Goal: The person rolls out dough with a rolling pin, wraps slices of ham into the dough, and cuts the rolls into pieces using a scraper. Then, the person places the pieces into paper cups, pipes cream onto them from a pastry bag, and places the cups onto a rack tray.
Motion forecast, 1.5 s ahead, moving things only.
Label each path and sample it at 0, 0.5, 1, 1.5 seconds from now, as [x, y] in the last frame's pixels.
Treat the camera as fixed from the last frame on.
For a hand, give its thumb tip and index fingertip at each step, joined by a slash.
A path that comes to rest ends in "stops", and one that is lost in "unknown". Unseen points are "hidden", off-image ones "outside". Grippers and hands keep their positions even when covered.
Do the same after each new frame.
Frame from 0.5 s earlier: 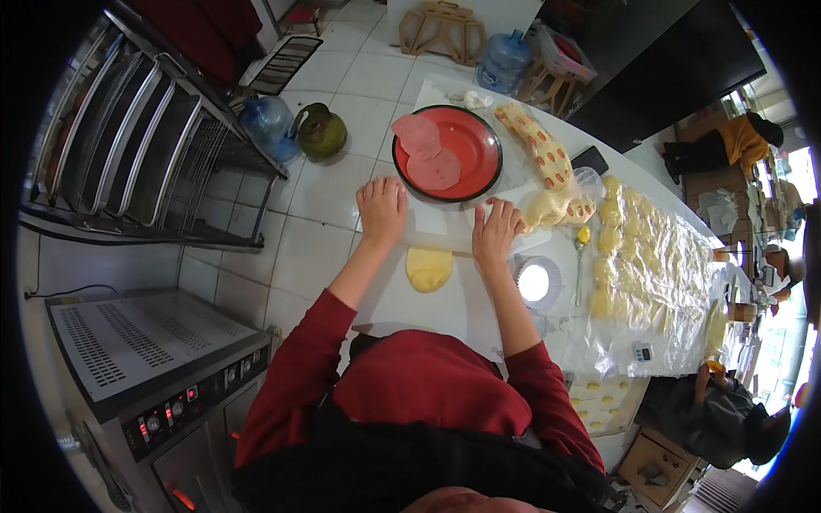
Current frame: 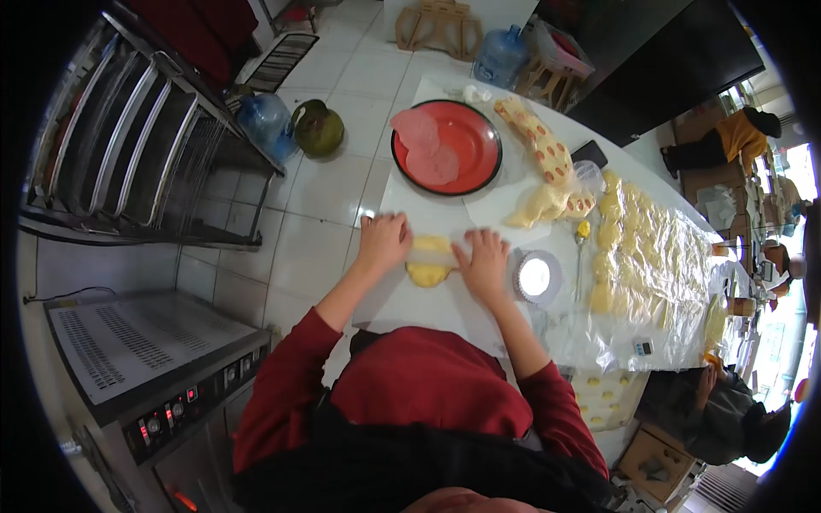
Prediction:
white rolling pin: [434, 258] [423, 303] [367, 274] [331, 234]
flattened piece of yellow dough: [430, 262] [428, 267] [423, 285] [423, 252]
left hand: [408, 228]/[400, 231] [400, 306]/[402, 283] [327, 291]/[325, 277] [311, 271]/[298, 256]
right hand: [461, 241]/[471, 238] [448, 321]/[444, 293] [430, 266]/[426, 258] [435, 274]/[430, 258]

